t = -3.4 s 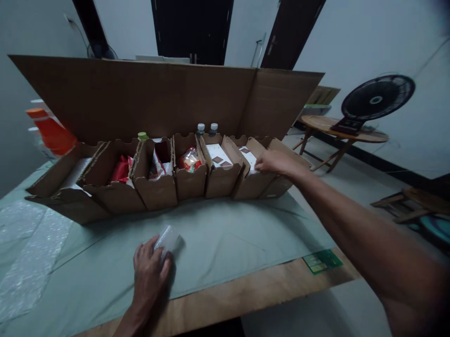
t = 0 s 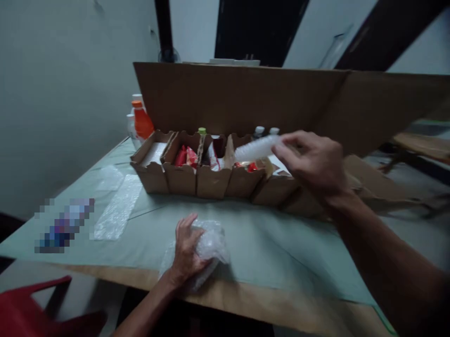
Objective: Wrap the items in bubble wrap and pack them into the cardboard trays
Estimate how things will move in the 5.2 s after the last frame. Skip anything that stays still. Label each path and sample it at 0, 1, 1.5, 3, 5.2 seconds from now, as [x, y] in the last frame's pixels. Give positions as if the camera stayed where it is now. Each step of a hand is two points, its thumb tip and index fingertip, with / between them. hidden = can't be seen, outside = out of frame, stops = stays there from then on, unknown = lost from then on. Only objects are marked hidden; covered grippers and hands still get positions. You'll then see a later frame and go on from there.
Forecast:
curled bubble wrap piece: [204, 247] [129, 181] [127, 180] [126, 175] [126, 175]
left hand: [215, 254]/[206, 235] [133, 183]/[131, 171] [133, 185]/[132, 173] [131, 210]/[131, 201] [124, 204]/[120, 192]
right hand: [274, 144]/[270, 145] [238, 152]/[233, 154] [223, 158]/[223, 159] [187, 162]/[187, 165] [187, 151]/[189, 155]

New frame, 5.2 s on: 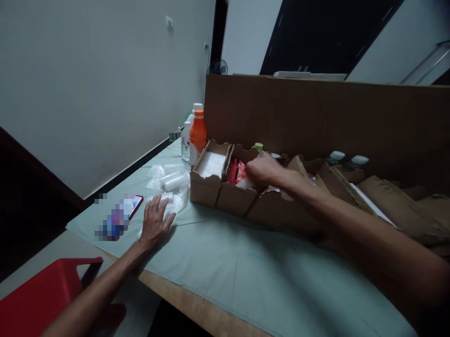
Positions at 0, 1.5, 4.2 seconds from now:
wide bubble wrap sheet: [211, 165] [158, 144] hidden
left hand: [171, 211]/[169, 198] [144, 195]/[130, 181] unknown
right hand: [250, 171]/[254, 177] [167, 144]/[167, 145] outside

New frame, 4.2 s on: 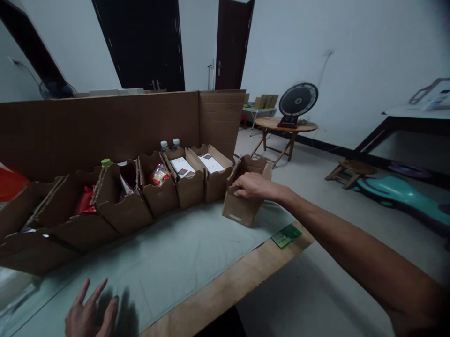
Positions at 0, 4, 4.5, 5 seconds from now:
cardboard tray with red packets: [247, 190] hidden hidden [152, 220]
wide bubble wrap sheet: hidden outside outside [55, 329]

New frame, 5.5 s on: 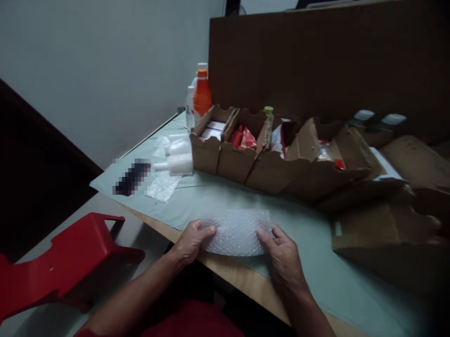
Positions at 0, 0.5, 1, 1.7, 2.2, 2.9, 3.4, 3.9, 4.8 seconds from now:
wide bubble wrap sheet: [236, 231] [207, 219] [173, 217] [166, 221] [141, 176] [172, 166] stops
narrow bubble wrap strip: [181, 165] [181, 165] [181, 165] [196, 169] [237, 200] [263, 218] [265, 217] [267, 243] [269, 245]
left hand: [220, 227]/[219, 227] [213, 214]/[214, 218] [167, 215]/[175, 212] [157, 217]/[168, 211] [127, 169]/[127, 166] [206, 204]/[207, 191] [249, 216]/[248, 206] [228, 225]/[234, 210] [237, 242]/[241, 222]
right hand: [256, 227]/[253, 225] [206, 233]/[210, 209] [190, 172]/[186, 168] [205, 166]/[203, 167] [255, 199]/[252, 200] [285, 229]/[300, 212] [282, 231]/[285, 230] [331, 283]/[332, 283] [319, 278]/[323, 259]

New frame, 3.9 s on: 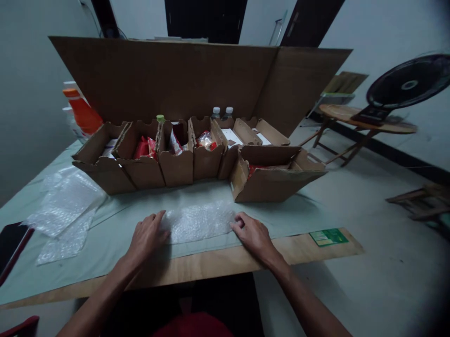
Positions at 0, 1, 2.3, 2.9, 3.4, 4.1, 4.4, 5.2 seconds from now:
narrow bubble wrap strip: [200, 222] [204, 222] [197, 219] [197, 219] [196, 222] [185, 226] [185, 223] [197, 230]
left hand: [161, 228]/[164, 212] [173, 238]/[173, 218] unknown
right hand: [236, 223]/[237, 223] [231, 225]/[231, 210] unknown

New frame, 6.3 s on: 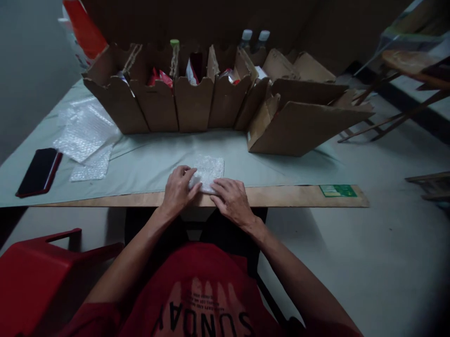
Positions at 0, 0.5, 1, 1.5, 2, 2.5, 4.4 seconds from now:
narrow bubble wrap strip: [207, 175] [208, 182] [207, 188] [203, 201] [203, 198] [267, 168] hidden
left hand: [196, 184]/[196, 171] [197, 181]/[197, 170] [191, 192]/[191, 184] [208, 209]/[202, 204] [209, 190]/[202, 195] [255, 151]/[251, 149] unknown
right hand: [212, 194]/[208, 187] [217, 182]/[216, 174] [215, 182]/[218, 182] [213, 195]/[216, 182] [216, 203]/[218, 184] [304, 155]/[307, 142] [334, 129]/[326, 127]

